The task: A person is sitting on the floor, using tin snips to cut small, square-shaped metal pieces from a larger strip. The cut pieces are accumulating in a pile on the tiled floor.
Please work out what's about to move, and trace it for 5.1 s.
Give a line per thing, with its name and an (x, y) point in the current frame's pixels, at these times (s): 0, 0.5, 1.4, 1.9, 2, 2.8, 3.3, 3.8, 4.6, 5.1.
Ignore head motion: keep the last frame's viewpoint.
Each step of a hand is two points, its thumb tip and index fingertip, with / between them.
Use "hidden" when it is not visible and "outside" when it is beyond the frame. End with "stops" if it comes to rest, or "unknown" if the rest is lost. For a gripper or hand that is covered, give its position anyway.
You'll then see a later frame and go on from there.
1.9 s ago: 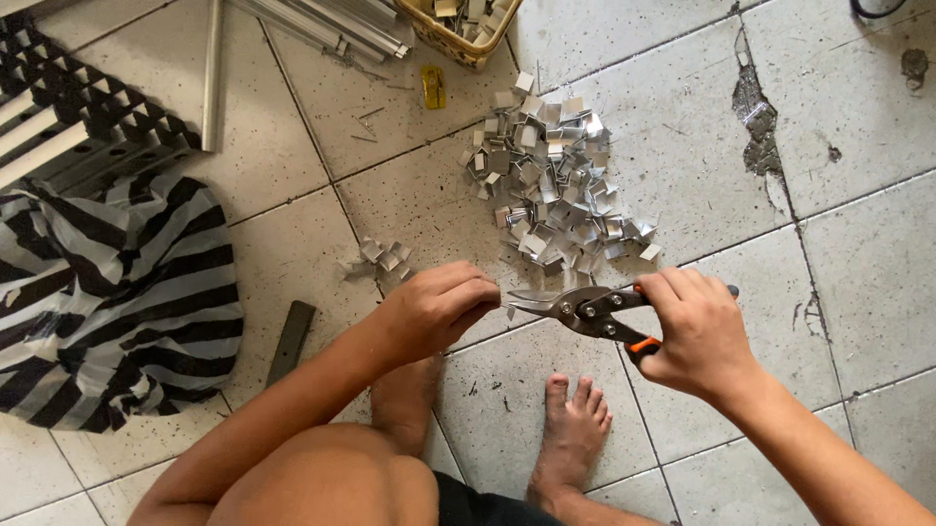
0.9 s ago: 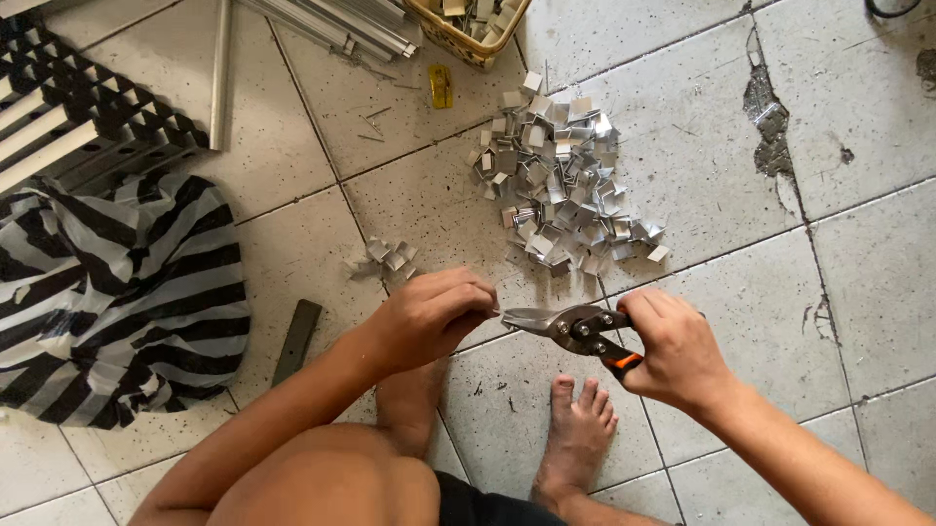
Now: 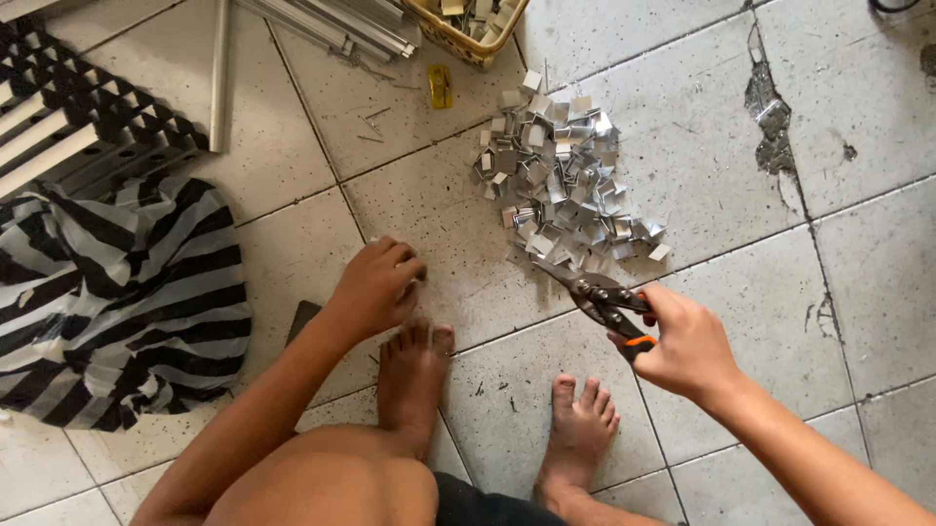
tin snips with black and orange handles: (603, 300) (620, 316) (631, 317) (617, 324) (610, 317) (602, 309) (598, 309) (593, 303) (624, 312) (601, 301)
small metal angle piece: hidden hidden (469, 224) (490, 255) (498, 269) (495, 300) (498, 300) (501, 299) hidden hidden
small metal angle piece: hidden hidden hidden hidden hidden hidden hidden hidden (512, 240) (510, 270)
left hand: (414, 288)/(419, 274) (495, 224)/(505, 208) (465, 230)/(469, 199) (491, 264)/(499, 247) (508, 275)/(520, 246) (511, 304)/(519, 264) (504, 300)/(517, 254) (496, 304)/(507, 241) (508, 254)/(507, 238) (506, 277)/(513, 267)
right hand: (617, 335)/(640, 316) (636, 357)/(654, 302) (626, 365)/(640, 356) (615, 366)/(627, 323) (612, 357)/(625, 310) (644, 310)/(645, 292) (653, 316)/(641, 288) (644, 316)/(646, 298) (661, 353)/(666, 329) (622, 333)/(642, 286)

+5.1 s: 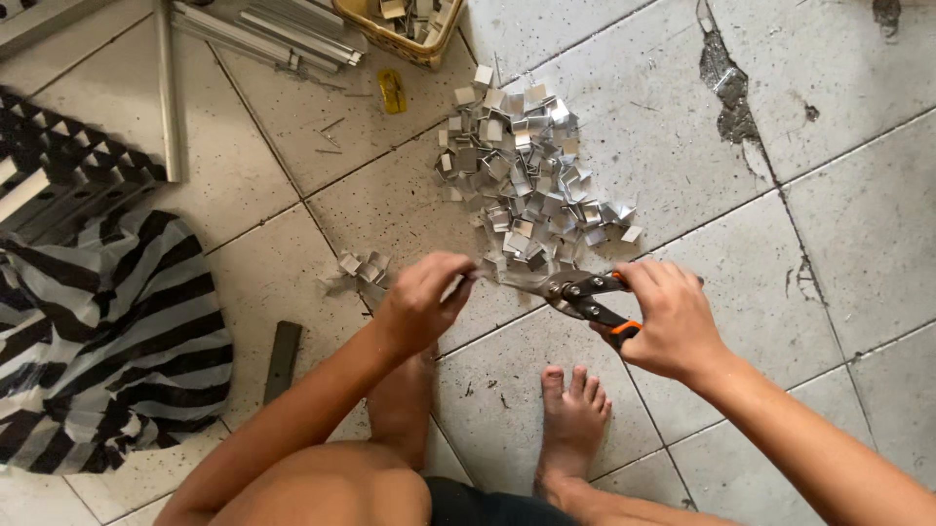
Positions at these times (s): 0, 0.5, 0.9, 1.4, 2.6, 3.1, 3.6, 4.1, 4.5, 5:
tin snips with black and orange handles: (576, 294) (577, 305) (573, 304) (606, 261) (586, 282) (580, 276) (596, 258) (597, 270) (577, 282) (577, 290)
small metal angle piece: (480, 272) (475, 305) (473, 306) hidden hidden hidden hidden hidden hidden hidden
small metal angle piece: hidden hidden hidden hidden hidden hidden hidden (435, 232) (483, 270) (478, 281)
left hand: (477, 279)/(482, 269) (478, 301)/(478, 307) (470, 303)/(473, 312) (397, 288)/(402, 267) (485, 271)/(486, 243) (469, 274)/(479, 256) (427, 213)/(434, 194) (439, 238)/(447, 233) (484, 270)/(479, 216) (486, 281)/(483, 234)
right hand: (600, 323)/(615, 274) (622, 306)/(619, 290) (615, 308)/(613, 281) (610, 299)/(643, 267) (627, 289)/(634, 268) (621, 283)/(629, 262) (610, 291)/(646, 269) (616, 300)/(646, 271) (628, 316)/(617, 258) (620, 316)/(618, 267)

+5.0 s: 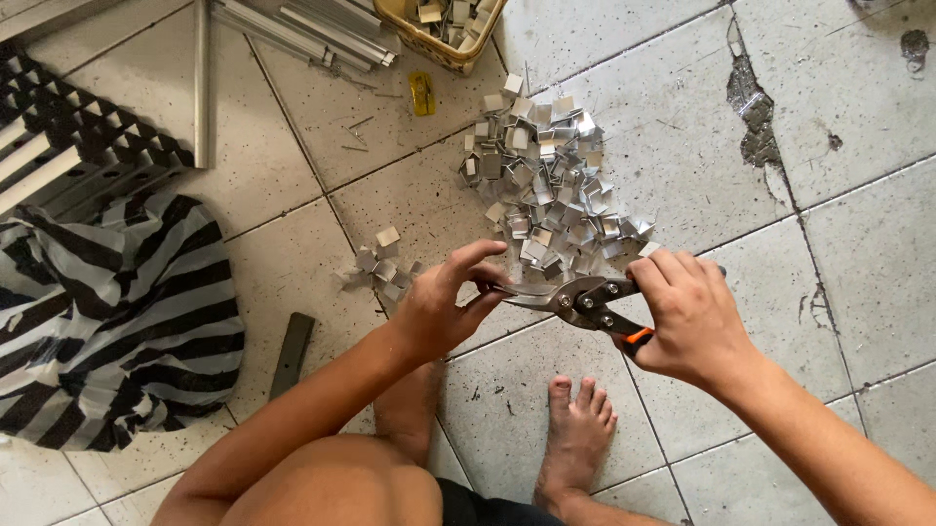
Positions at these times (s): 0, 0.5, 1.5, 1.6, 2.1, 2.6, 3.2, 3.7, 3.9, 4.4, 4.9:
tin snips with black and orange handles: (591, 302) (601, 282) (598, 291) (594, 293) (583, 312) (581, 317) (599, 305) (609, 312) (627, 287) (623, 283) (621, 295)
small metal angle piece: (497, 288) (415, 271) hidden hidden hidden hidden hidden hidden hidden hidden hidden
small metal angle piece: hidden hidden (458, 237) (473, 254) (496, 294) (494, 305) (499, 302) (501, 314) (489, 311) (417, 272) hidden
left hand: (504, 288)/(505, 242) (405, 278)/(406, 263) (471, 245)/(471, 233) (481, 261)/(480, 250) (503, 294)/(498, 288) (503, 308)/(493, 301) (502, 296)/(498, 300) (505, 309)/(500, 315) (484, 312)/(476, 325) (413, 272)/(421, 261) (474, 238)/(472, 234)
right hand: (633, 331)/(634, 282) (631, 317)/(640, 288) (622, 329)/(641, 281) (615, 332)/(635, 278) (597, 342)/(619, 297) (613, 329)/(626, 312) (630, 333)/(634, 276) (639, 310)/(635, 297) (640, 305)/(647, 288) (625, 311)/(651, 289) (625, 323)/(654, 289)

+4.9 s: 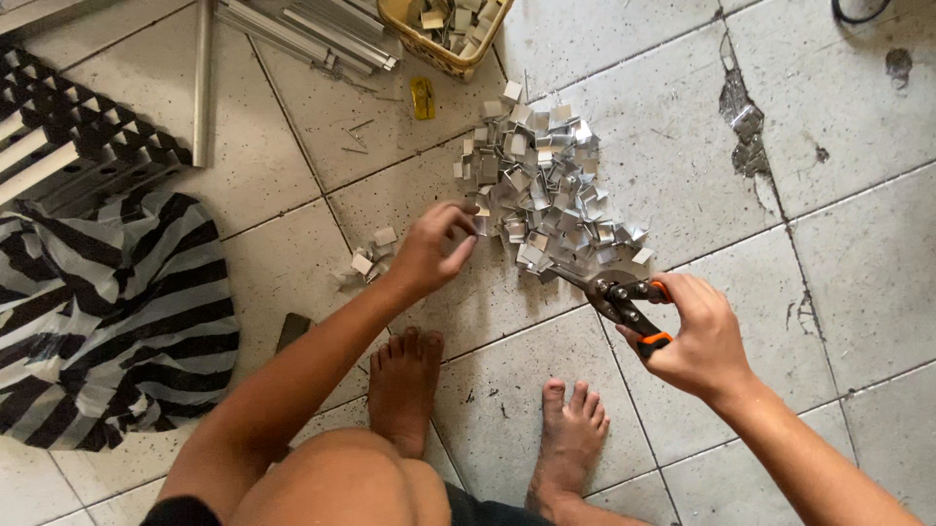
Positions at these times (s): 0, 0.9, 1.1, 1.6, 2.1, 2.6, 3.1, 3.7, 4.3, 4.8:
tin snips with black and orange handles: (616, 297) (591, 314) (583, 320) (584, 321) (580, 317) (582, 314) (621, 286) (630, 300) (611, 325) (610, 318)
small metal angle piece: (480, 224) (505, 293) (504, 296) (496, 303) (491, 303) (491, 303) (463, 284) hidden hidden hidden
small metal angle piece: hidden hidden hidden hidden hidden hidden hidden hidden (484, 207) (485, 242)
left hand: (472, 239)/(470, 235) (507, 296)/(499, 281) (503, 296)/(494, 283) (498, 300)/(490, 292) (493, 299)/(483, 293) (493, 305)/(482, 296) (465, 287)/(467, 275) (471, 218)/(466, 206) (480, 217)/(479, 201) (488, 249)/(497, 239)
right hand: (618, 325)/(647, 292) (586, 353)/(611, 297) (585, 355)/(610, 305) (606, 332)/(617, 307) (609, 331)/(618, 301) (614, 314)/(619, 301) (652, 308)/(640, 269) (644, 337)/(652, 320) (629, 362)/(637, 334) (622, 354)/(628, 320)

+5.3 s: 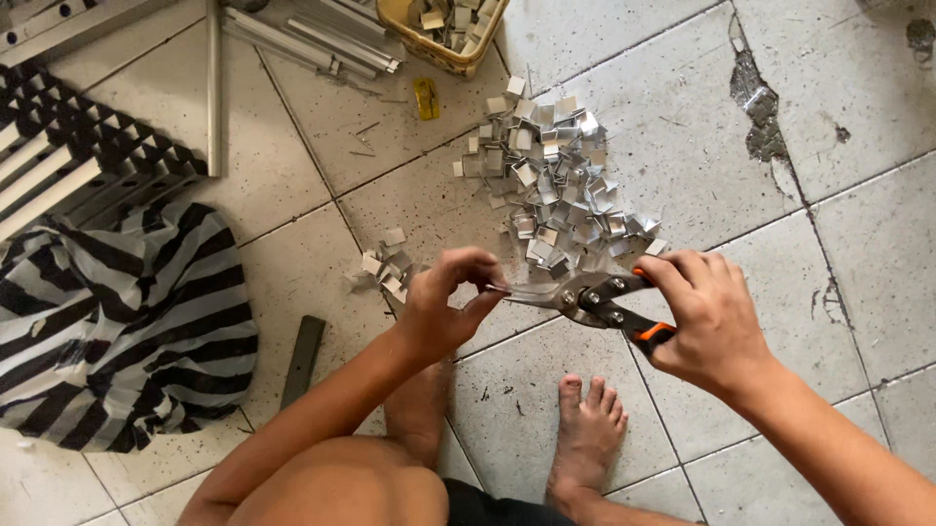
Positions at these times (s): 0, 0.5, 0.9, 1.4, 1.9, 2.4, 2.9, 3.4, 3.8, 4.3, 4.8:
tin snips with black and orange handles: (597, 300) (605, 298) (610, 289) (622, 298) (609, 292) (602, 295) (598, 298) (621, 278) (616, 287) (609, 288) (595, 292)
small metal angle piece: (497, 289) (497, 299) (456, 290) hidden hidden hidden hidden hidden hidden hidden hidden
small metal angle piece: (459, 168) (459, 168) (459, 168) (454, 165) (453, 245) (500, 276) (496, 286) (396, 264) hidden hidden hidden
small metal angle piece: hidden hidden hidden hidden hidden hidden hidden hidden (476, 190) (458, 223) (508, 269)
left hand: (503, 284)/(496, 252) (499, 301)/(491, 277) (455, 291)/(461, 286) (463, 165)/(455, 164) (442, 243)/(455, 238) (501, 283)/(507, 271) (496, 281)/(502, 280) (394, 269)/(396, 250) (479, 198)/(473, 187) (460, 236)/(469, 212) (502, 271)/(506, 257)
right hand: (657, 324)/(638, 265) (649, 310)/(651, 257) (661, 304)/(652, 274) (659, 317)/(662, 294) (653, 317)/(650, 281) (645, 322)/(640, 272) (635, 301)/(643, 283) (645, 306)/(662, 288) (633, 316)/(655, 295) (640, 321)/(648, 293) (614, 324)/(635, 276)

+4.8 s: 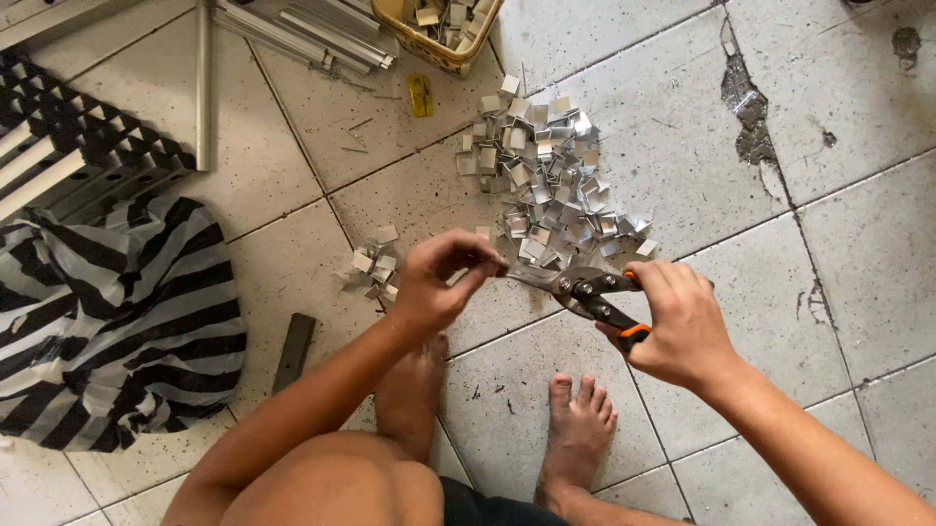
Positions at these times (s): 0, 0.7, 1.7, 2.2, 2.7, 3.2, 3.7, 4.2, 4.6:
tin snips with black and orange handles: (586, 292) (600, 294) (599, 290) (621, 283) (617, 283) (608, 286) (592, 292) (591, 302) (599, 302)
small metal angle piece: (500, 269) (497, 282) (490, 308) hidden hidden hidden hidden hidden hidden
small metal angle piece: hidden hidden hidden hidden (467, 204) (477, 235) (499, 280) (493, 296) (504, 308)
left hand: (494, 270)/(498, 256) (503, 288)/(503, 269) (493, 313)/(494, 295) (466, 214)/(472, 200) (472, 207)/(469, 195) (476, 237)/(476, 229) (506, 288)/(502, 245) (498, 302)/(488, 281) (500, 313)/(486, 302)
right hand: (605, 324)/(627, 277) (608, 317)/(623, 294) (612, 295)/(627, 287) (615, 312)/(645, 286) (614, 313)/(643, 288) (604, 314)/(640, 288) (602, 327)/(626, 281) (643, 323)/(633, 270) (666, 300)/(662, 289)

